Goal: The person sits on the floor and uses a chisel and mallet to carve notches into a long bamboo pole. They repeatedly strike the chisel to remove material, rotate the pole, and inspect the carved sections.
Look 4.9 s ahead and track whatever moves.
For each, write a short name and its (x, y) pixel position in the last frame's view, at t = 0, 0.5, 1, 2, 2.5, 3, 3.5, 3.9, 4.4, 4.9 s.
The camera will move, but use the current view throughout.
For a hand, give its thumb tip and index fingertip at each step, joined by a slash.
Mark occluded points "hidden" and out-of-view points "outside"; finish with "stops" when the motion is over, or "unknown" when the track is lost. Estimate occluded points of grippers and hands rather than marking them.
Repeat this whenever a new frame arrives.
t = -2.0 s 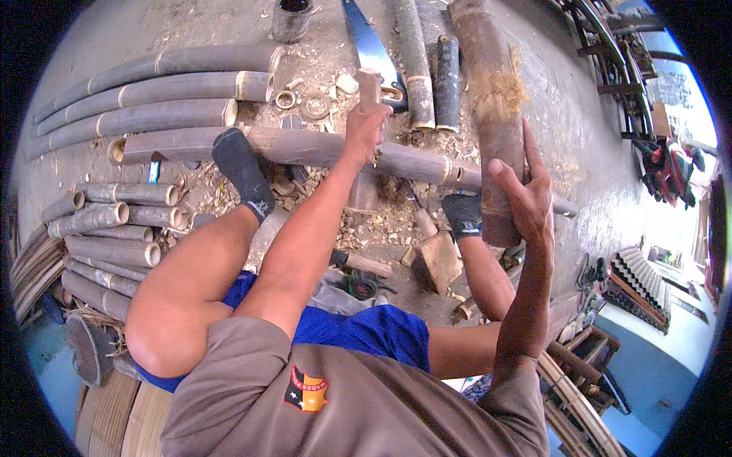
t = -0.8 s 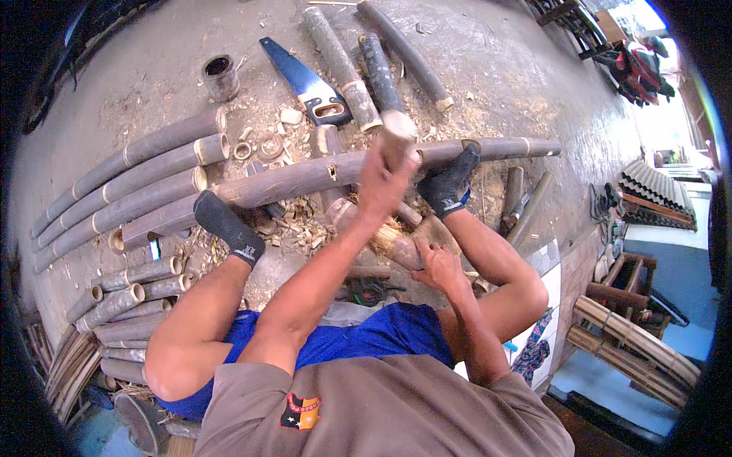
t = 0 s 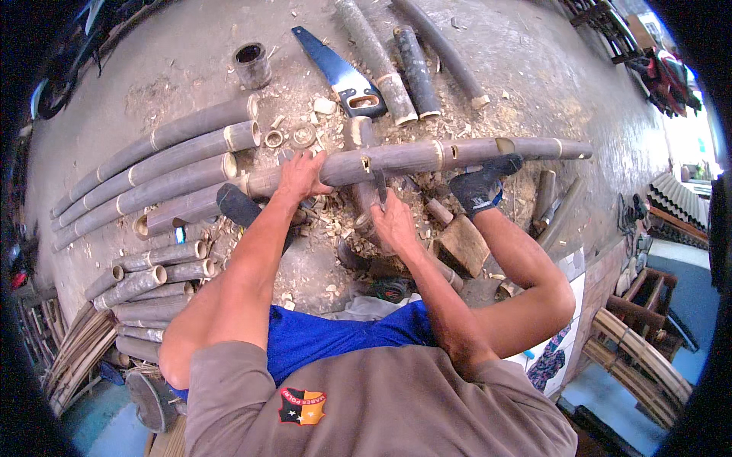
wooden-handled chisel: (385, 208) (380, 194) (378, 184) (372, 185) (377, 182) (397, 224) (400, 243) (396, 240) (402, 234) (405, 246)
long notched bamboo pole: (372, 162) (373, 164) (375, 162) (377, 164) (378, 162) (372, 163) (426, 156) (402, 159) (361, 172) (361, 172)
left hand: (327, 191)/(322, 156) (332, 195)/(324, 164) (332, 196)/(323, 165) (331, 196)/(322, 164) (335, 195)/(325, 161) (282, 206)/(280, 169) (359, 186)/(360, 146) (322, 188)/(304, 155) (419, 238)/(407, 235) (417, 241)/(412, 230)
right hand: (374, 205)/(385, 192) (372, 195)/(382, 189) (369, 187)/(377, 183) (364, 191)/(375, 189) (366, 186)/(373, 190) (387, 211)/(393, 217) (394, 252)/(408, 233) (391, 250)/(403, 227) (389, 258)/(390, 245) (400, 264)/(404, 243)

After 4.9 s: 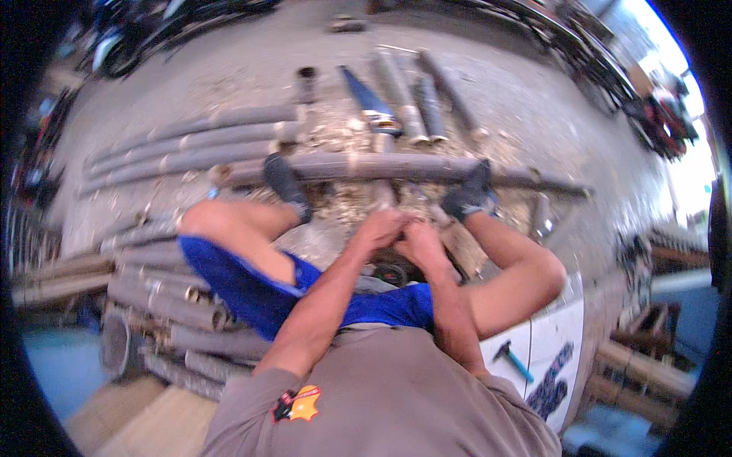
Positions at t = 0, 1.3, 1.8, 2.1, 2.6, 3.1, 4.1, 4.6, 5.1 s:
thick frayed bamboo mallet: hidden (475, 152) (515, 134) (478, 147) (454, 147) (468, 149) (476, 146) (435, 149) (436, 149)
wooden-handled chisel: (403, 232) (354, 153) (419, 168) (398, 137) (271, 61) (287, 62) (410, 162) (399, 151) (394, 152)
left hand: (413, 223)/(410, 221) (355, 164)/(352, 154) (427, 176)/(418, 156) (407, 141)/(395, 129) (281, 50)/(275, 60) (301, 53)/(294, 59) (419, 171)/(407, 157) (411, 157)/(400, 146) (404, 158)/(393, 149)
right hand: (398, 248)/(402, 231) (475, 175)/(448, 176) (489, 188)/(476, 175) (466, 191)/(463, 195) (442, 182)/(447, 188) (453, 188)/(460, 190) (452, 202)/(454, 200) (433, 189)/(455, 171) (465, 159)/(479, 152)

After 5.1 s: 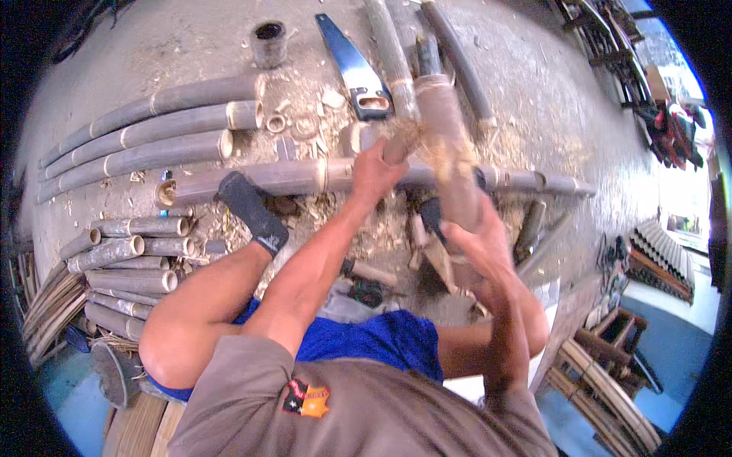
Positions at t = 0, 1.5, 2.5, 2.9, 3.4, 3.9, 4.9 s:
thick frayed bamboo mallet: (453, 171) (516, 189) (448, 173) (439, 179) (501, 79) (437, 48) (436, 89)
wooden-handled chisel: (395, 149) (355, 124) (315, 125) (316, 126) (331, 122) (337, 117) (317, 133)
left hand: (406, 161)/(393, 144) (380, 131)/(373, 130) (335, 120)/(330, 127) (339, 122)/(333, 130) (352, 128)/(347, 127) (359, 123)/(352, 126) (342, 129)/(337, 130)
right hand: (489, 200)/(505, 183) (469, 245)/(501, 219) (428, 233)/(454, 199) (421, 239)/(449, 204) (459, 102)/(507, 63) (408, 51)/(423, 32) (443, 158)/(466, 98)

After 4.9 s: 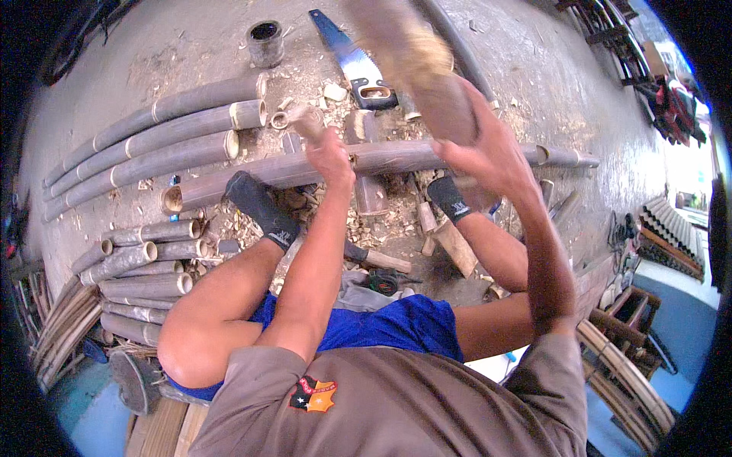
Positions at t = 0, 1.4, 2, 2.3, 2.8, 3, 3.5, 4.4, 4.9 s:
thick frayed bamboo mallet: (429, 80) (504, 111) (431, 52) (429, 82) (438, 106) (460, 103) (411, 220) (390, 242) (390, 242)
wooden-handled chisel: (317, 133) (384, 131) (378, 113) (386, 112) (372, 104) (344, 112) (271, 138) (371, 204) (353, 198)
left hand: (341, 126)/(337, 128) (401, 134)/(381, 123) (394, 119)/(380, 112) (399, 120)/(379, 111) (386, 117)/(376, 115) (364, 108)/(360, 111) (279, 120)/(283, 126) (309, 185)/(311, 145) (313, 189)/(313, 150)
right hand: (442, 146)/(459, 86) (493, 193)/(520, 151) (450, 98)/(471, 53) (443, 112)/(458, 81) (448, 140)/(461, 103) (470, 143)/(487, 109) (429, 274)/(439, 216) (362, 194)/(363, 188) (342, 191)/(351, 187)

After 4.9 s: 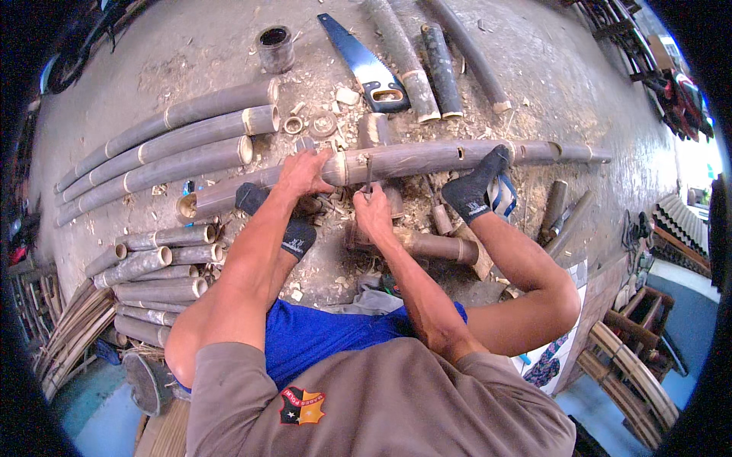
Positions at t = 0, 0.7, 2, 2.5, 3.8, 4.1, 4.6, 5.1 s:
thick frayed bamboo mallet: (414, 243) (414, 243) (414, 243) (414, 243) (414, 243) (414, 243) (402, 252) (386, 254)
wooden-handled chisel: (369, 201) (384, 192) (382, 187) (418, 232) (422, 214) (411, 178) (243, 15) (225, 35)
long notched bamboo pole: (395, 160) (397, 157) (402, 160) (438, 155) (382, 172) stops
left hand: (329, 192)/(329, 153) (329, 189)/(329, 153) (326, 191)/(327, 154) (337, 186)/(338, 146) (438, 223)/(439, 195) (411, 197)/(405, 166) (258, 5)/(252, 12) (234, 20)/(238, 30)
right hand: (358, 194)/(367, 190) (378, 199)/(384, 191) (372, 190)/(382, 178) (406, 221)/(408, 229) (415, 235)/(424, 210) (450, 201)/(440, 211) (426, 256)/(422, 241) (410, 281)/(418, 266)

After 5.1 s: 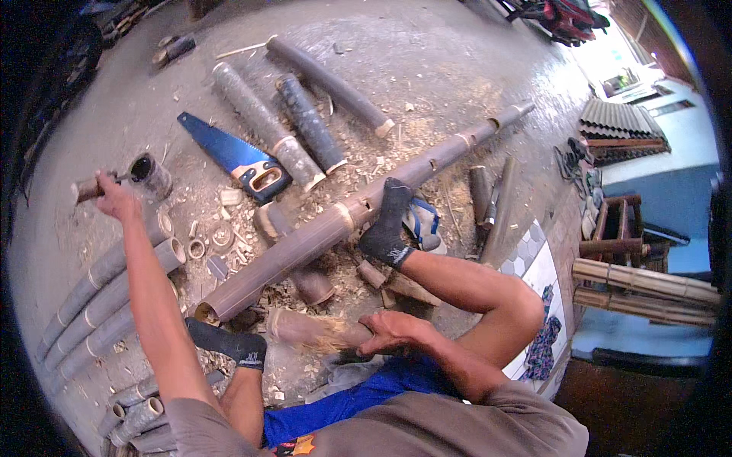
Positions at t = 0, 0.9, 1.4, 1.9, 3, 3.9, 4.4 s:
thick frayed bamboo mallet: (332, 332) (473, 270) (436, 258) (449, 252) (359, 256) (355, 260) (438, 256)
wooden-handled chisel: (98, 186) (343, 237) (327, 229) (329, 226) (313, 215) (306, 221) (255, 225)
left hand: (99, 169)/(108, 174) (355, 243)/(336, 223) (344, 234)/(320, 222) (344, 234)/(320, 220) (332, 226)/(309, 217) (325, 224)/(302, 221) (267, 220)/(266, 224)
right hand: (364, 351)/(367, 329) (467, 324)/(455, 297) (441, 316)/(441, 278) (451, 311)/(450, 276) (390, 263)/(392, 239) (367, 295)/(376, 255) (438, 295)/(442, 260)

